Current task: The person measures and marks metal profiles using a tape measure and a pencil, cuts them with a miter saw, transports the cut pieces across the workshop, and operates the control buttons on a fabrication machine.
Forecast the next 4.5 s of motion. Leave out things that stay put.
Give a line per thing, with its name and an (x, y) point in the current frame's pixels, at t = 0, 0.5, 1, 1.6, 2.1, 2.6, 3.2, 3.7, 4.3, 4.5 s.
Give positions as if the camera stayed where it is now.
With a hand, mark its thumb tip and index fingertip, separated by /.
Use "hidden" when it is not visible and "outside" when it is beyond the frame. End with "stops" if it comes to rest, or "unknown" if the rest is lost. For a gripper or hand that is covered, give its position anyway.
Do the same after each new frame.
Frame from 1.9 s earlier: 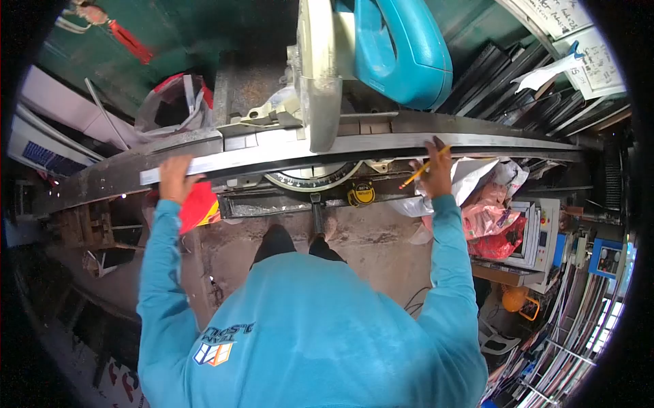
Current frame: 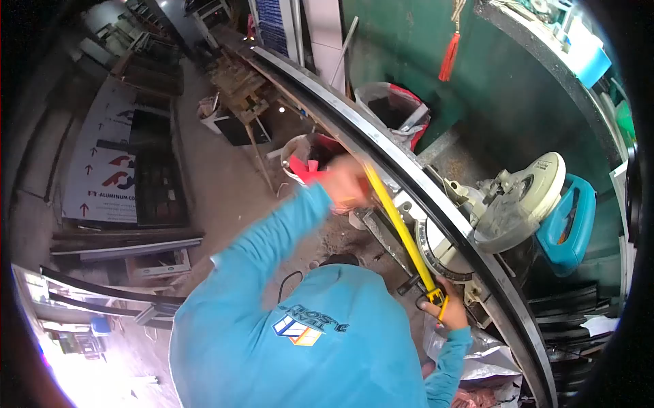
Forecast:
yellow tape measure: (433, 300) (429, 286) (439, 284) (486, 285) (511, 297) (515, 295) (521, 315) (523, 299) (521, 303) (519, 304)
yellow pencil: (443, 308) (433, 294) (443, 294) (478, 304) (512, 301) (515, 298) (523, 315) (523, 291) stops
left hand: (369, 197)/(377, 182) (373, 190)/(375, 197) (337, 131)/(341, 137) (359, 144)/(357, 144) (412, 185)/(422, 164) (404, 177)/(413, 160) (343, 126)/(354, 110) (389, 167)/(401, 148) (413, 189)/(420, 165) (424, 196)/(431, 172)
right hand: (425, 305)/(439, 280) (416, 290)/(428, 273) (428, 288)/(442, 271) (473, 296)/(489, 277) (502, 303)/(516, 283) (508, 301)/(516, 288) (515, 320)/(519, 307) (515, 299)/(520, 291) (516, 290)/(524, 290) (515, 289)/(525, 286)

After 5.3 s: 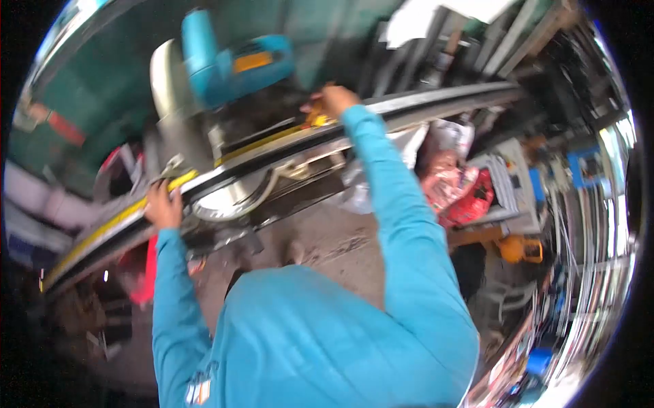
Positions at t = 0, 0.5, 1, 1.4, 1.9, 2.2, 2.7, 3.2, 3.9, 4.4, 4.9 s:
yellow pencil: (318, 106) (318, 105) (287, 131) (275, 150) (278, 146) stops
right hand: (306, 112)/(319, 102) (298, 110)/(313, 100) (263, 127)/(257, 122) (241, 154)/(237, 150) (244, 157)/(242, 155) stops

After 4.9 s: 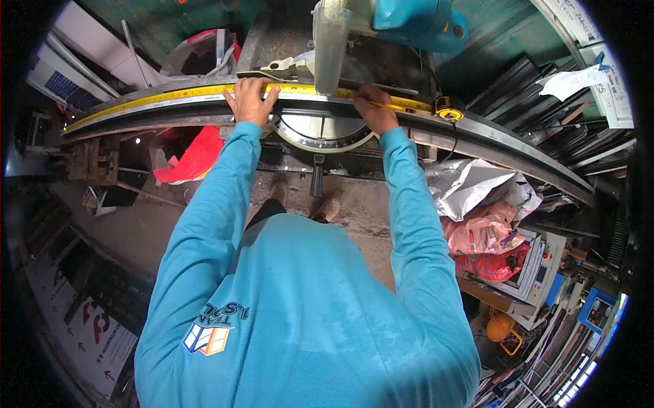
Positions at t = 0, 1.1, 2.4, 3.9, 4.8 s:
yellow tape measure: (449, 112) (449, 112) (425, 175) (385, 385) outside
yellow pencil: (393, 107) (388, 103) (429, 164) (382, 380) (411, 407)
left hand: (276, 91)/(267, 84) (276, 92)/(267, 83) (219, 112)/(210, 115) (383, 376)/(388, 370) (430, 401)/(431, 400)
right hand: (355, 99)/(358, 98) (353, 100)/(355, 98) (423, 164)/(453, 159) (382, 379)/(389, 380) (417, 406)/(411, 407)

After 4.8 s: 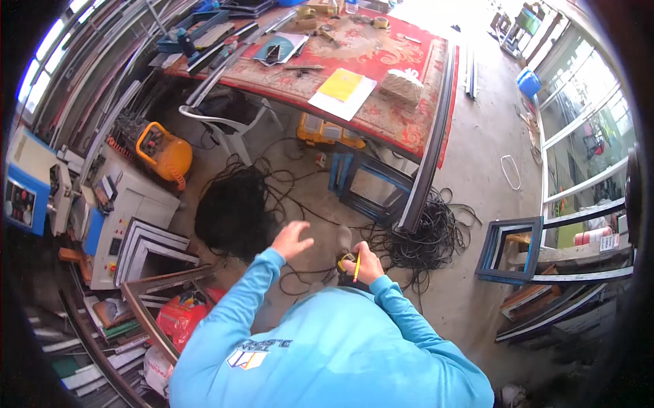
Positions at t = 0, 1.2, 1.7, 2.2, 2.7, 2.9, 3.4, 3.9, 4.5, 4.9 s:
yellow tape measure: (346, 265) (359, 138) (344, 91) (336, 93) (308, 68) (313, 73) (325, 87) (331, 93) (328, 99) (334, 92)
yellow pencil: (358, 265) (376, 143) (354, 98) (343, 98) (312, 75) (307, 85) (330, 93) (338, 100) (337, 106) (343, 95)
orange-covered notebook: (340, 85) (339, 76) (333, 69) (339, 78) (327, 62) (322, 68) (320, 80) (322, 81) (330, 81) (331, 82)
white paper sheet with notes: (345, 101) (345, 101) (345, 101) (345, 101) (345, 101) (345, 101) (345, 101) (345, 101) (358, 111) (358, 108)
silver metal window hinge: (304, 67) (304, 67) (304, 67) (309, 69) (324, 46) (327, 66) (315, 72) (316, 75) (327, 75) (328, 78)
left hand: (313, 242)/(308, 225) (336, 88)/(334, 90) (295, 69)/(294, 65) (311, 69)/(312, 65) (332, 41)/(332, 45) (333, 65)/(330, 67) (321, 69)/(312, 67) (321, 69)/(312, 72) (329, 79)/(327, 74) (325, 81)/(325, 76)
right hand: (345, 264)/(357, 252) (364, 138)/(375, 140) (347, 92)/(359, 94) (339, 89)/(348, 97) (308, 71)/(316, 68) (304, 81)/(312, 77) (324, 89)/(333, 88) (331, 95)/(342, 94) (331, 100)/(341, 99) (341, 88)/(348, 88)

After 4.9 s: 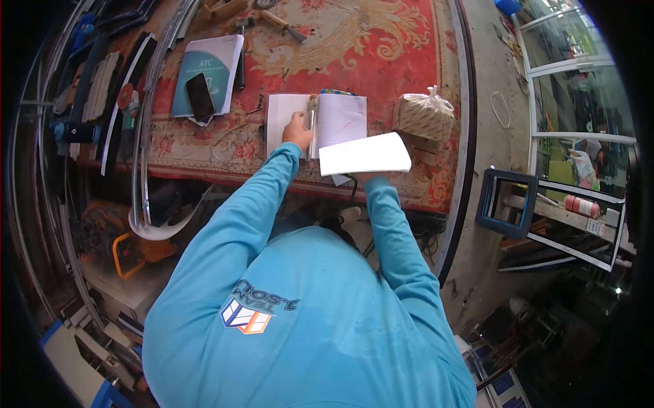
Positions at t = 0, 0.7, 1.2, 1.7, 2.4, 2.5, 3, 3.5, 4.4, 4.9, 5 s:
yellow tape measure: (343, 179) (345, 139) (351, 145) (349, 145) (352, 138) (352, 138) (352, 139) (352, 140) (363, 152) (372, 219) (372, 220)
yellow pencil: (356, 176) (354, 125) (359, 132) (353, 136) (349, 146) (348, 147) (350, 149) (350, 151) (366, 162) (383, 229) (382, 231)
orange-covered notebook: (317, 124) (294, 123) stops
white paper sheet with notes: (365, 155) (349, 122) (352, 128) (350, 126) (352, 132) stops
wooden-handled scraper: (282, 26) (282, 26) (282, 26) (282, 26) (282, 26) (282, 26) (283, 26) (331, 49) (364, 78) stops
left hand: (310, 132)/(304, 116) (322, 135)/(312, 114) (321, 138)/(325, 122) (325, 138)/(320, 120) (298, 78)/(291, 67) (303, 69)/(295, 58) (311, 39)/(301, 31) (340, 65)/(331, 65) (361, 118)/(364, 110) (319, 154)/(311, 151) (321, 143)/(309, 140)
right hand: (344, 155)/(351, 145) (343, 120)/(355, 133) (347, 130)/(364, 133) (343, 133)/(362, 136) (338, 140)/(363, 133) (337, 142)/(363, 131) (343, 143)/(365, 131) (342, 146)/(363, 133) (353, 157)/(372, 150) (365, 223)/(382, 210) (364, 226)/(382, 211)

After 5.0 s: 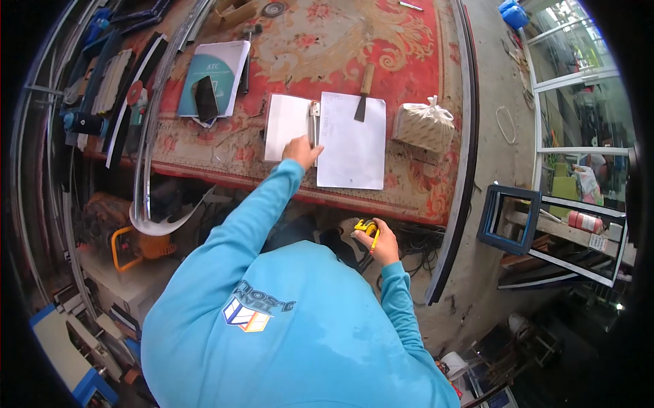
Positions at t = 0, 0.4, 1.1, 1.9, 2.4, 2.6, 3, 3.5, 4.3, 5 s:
yellow tape measure: (366, 227) (383, 235) (396, 248) (369, 253) (366, 263) (365, 265) (373, 278) (409, 328) (429, 374) (433, 398)
yellow pencil: (375, 240) (392, 248) (402, 259) (376, 266) (373, 274) (372, 277) (377, 292) (399, 336) (419, 385) (431, 400)
silver metal window hinge: (314, 131) (308, 127) (331, 138) (330, 137) (328, 139) (328, 139) (328, 139) (328, 139) hidden hidden
left hand: (320, 149)/(308, 145) (312, 142)/(306, 142) (311, 140)/(310, 134) (311, 145)/(315, 128) (309, 149)/(314, 133) (312, 155)/(315, 141) (345, 252)/(343, 249) (395, 321)/(388, 319) (431, 372)/(422, 372) (437, 399)/(432, 396)
right hand: (357, 233)/(377, 220) (376, 240)/(394, 225) (388, 253)/(405, 239) (357, 256)/(381, 246) (356, 262)/(380, 257) (356, 265)/(379, 259) (365, 278)/(384, 273) (408, 331)/(412, 325) (430, 383)/(424, 380) (438, 398)/(432, 397)

